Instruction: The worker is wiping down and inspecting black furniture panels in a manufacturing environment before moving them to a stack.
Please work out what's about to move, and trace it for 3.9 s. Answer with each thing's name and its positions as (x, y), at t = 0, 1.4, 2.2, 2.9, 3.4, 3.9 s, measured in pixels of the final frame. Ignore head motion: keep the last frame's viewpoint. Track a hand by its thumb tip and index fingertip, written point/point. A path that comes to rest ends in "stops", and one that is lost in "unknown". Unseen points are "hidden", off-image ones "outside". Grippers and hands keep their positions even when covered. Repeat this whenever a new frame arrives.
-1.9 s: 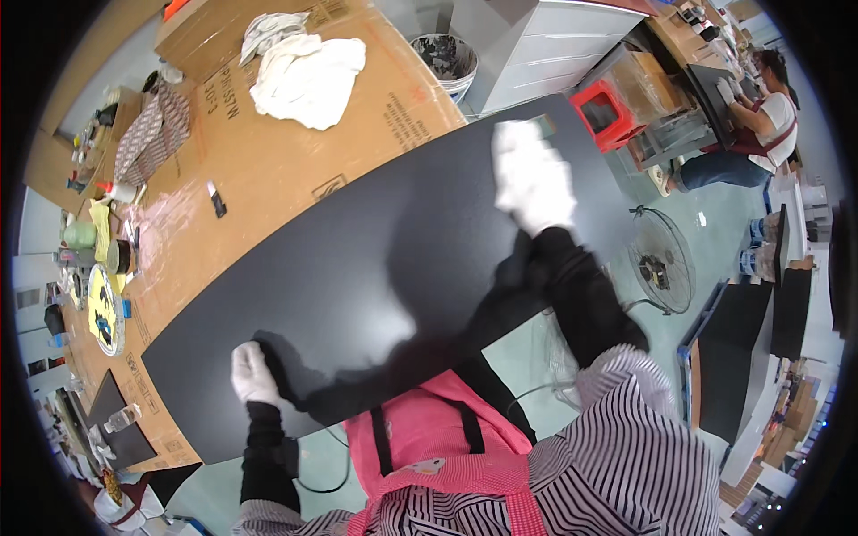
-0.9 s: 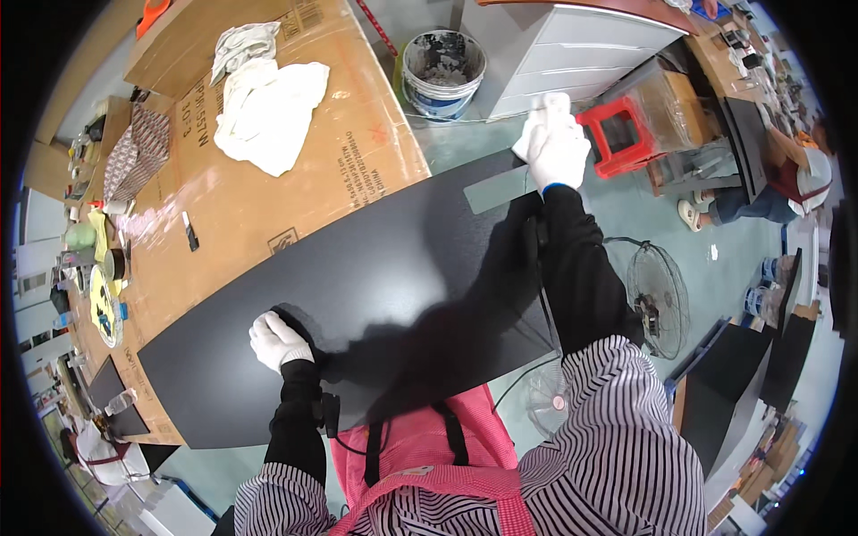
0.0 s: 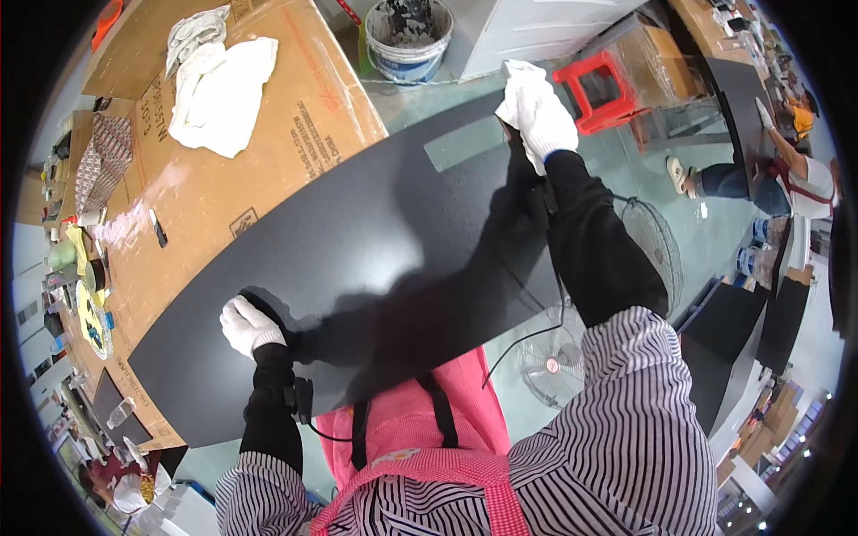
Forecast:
white wiping cloth: (519, 96) (550, 178) (505, 165) (566, 182) (589, 219) (539, 309)
right hand: (523, 93)/(537, 91) (551, 204)/(562, 176) (490, 181)/(492, 146) (563, 158)/(560, 156) (587, 190)/(584, 180) (531, 306)/(564, 292)

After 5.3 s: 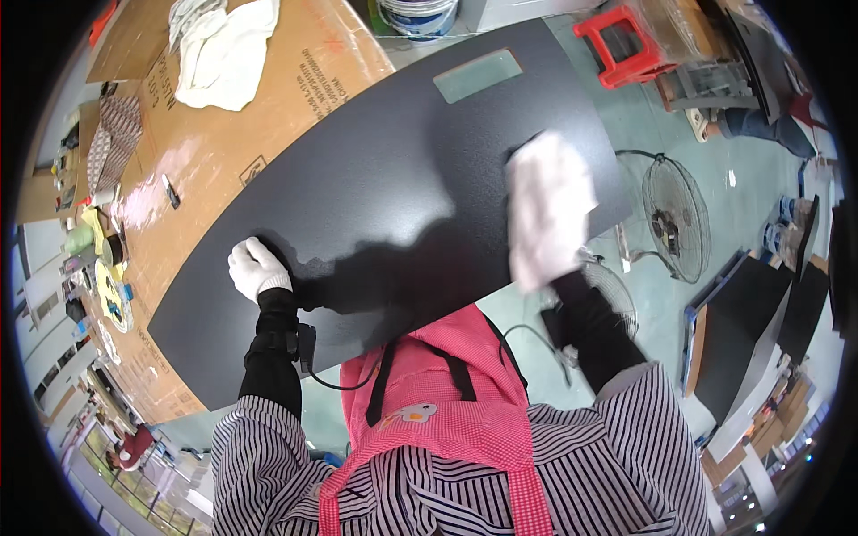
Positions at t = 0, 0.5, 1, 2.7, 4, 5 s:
white wiping cloth: (544, 194) (509, 101) (559, 109) (516, 243) (464, 281) (301, 309)
left hand: (254, 232)/(254, 238) (256, 233)/(257, 238) (263, 232)/(265, 238) (271, 354)/(278, 357) (271, 347)/(274, 348) (241, 368)/(251, 366)
right hand: (539, 189)/(544, 172) (488, 81)/(491, 69) (560, 54)/(552, 47) (497, 207)/(517, 174) (456, 278)/(450, 263) (293, 313)/(290, 295)

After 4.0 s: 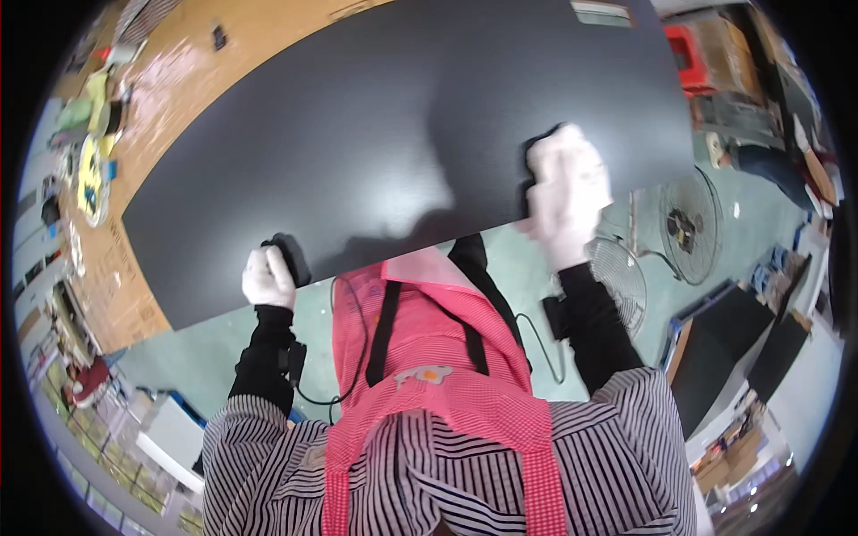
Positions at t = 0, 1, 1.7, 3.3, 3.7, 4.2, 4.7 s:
white wiping cloth: (556, 181) (348, 179) (488, 154) (156, 267) (173, 253) stops
small black-handled blade: (219, 35) (219, 35) (219, 35) (219, 35) (235, 24) (234, 55) (253, 128)
left hand: (272, 249)/(274, 253) (223, 277)/(236, 277) (207, 276)/(217, 282) (162, 279)/(166, 280) (172, 247)/(156, 247) (162, 247)/(155, 249) (165, 245)/(155, 244)
right hand: (546, 177)/(546, 158) (332, 186)/(338, 161) (482, 115)/(487, 91) (155, 294)/(146, 275) (230, 17)/(257, 4) (233, 62)/(236, 57) (259, 127)/(254, 114)

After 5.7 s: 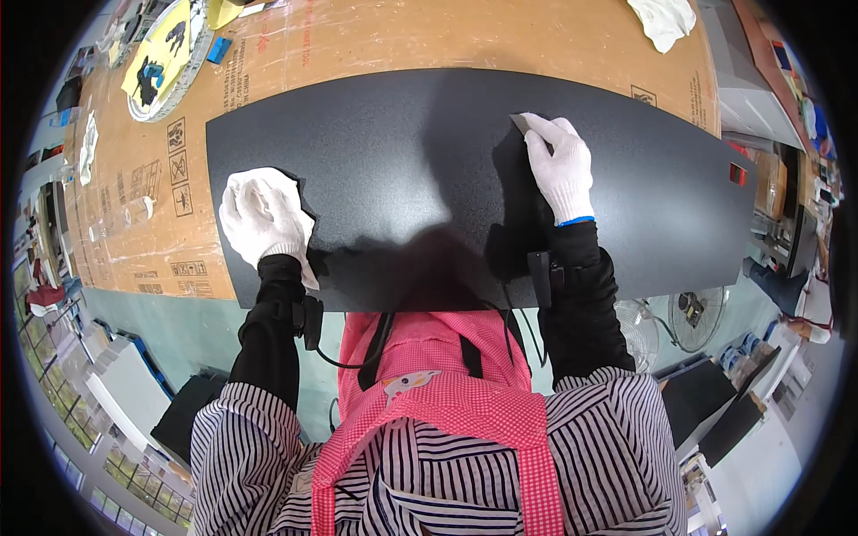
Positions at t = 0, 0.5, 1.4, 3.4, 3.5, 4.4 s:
white wiping cloth: (275, 208) (276, 209) (275, 208) (526, 143) (390, 140) (235, 190)
small black-handled blade: (524, 127) (522, 130) (523, 124) outside stops
left hand: (271, 189)/(243, 182) (267, 191)/(247, 186) (267, 190)/(246, 186) (213, 252)/(189, 249) (215, 250)/(190, 247) (212, 243)/(184, 240)
right hand: (532, 133)/(526, 117) (533, 135)/(527, 119) (532, 132)/(526, 117) (516, 104)/(514, 101) (379, 139)/(369, 119) (222, 197)/(219, 196)

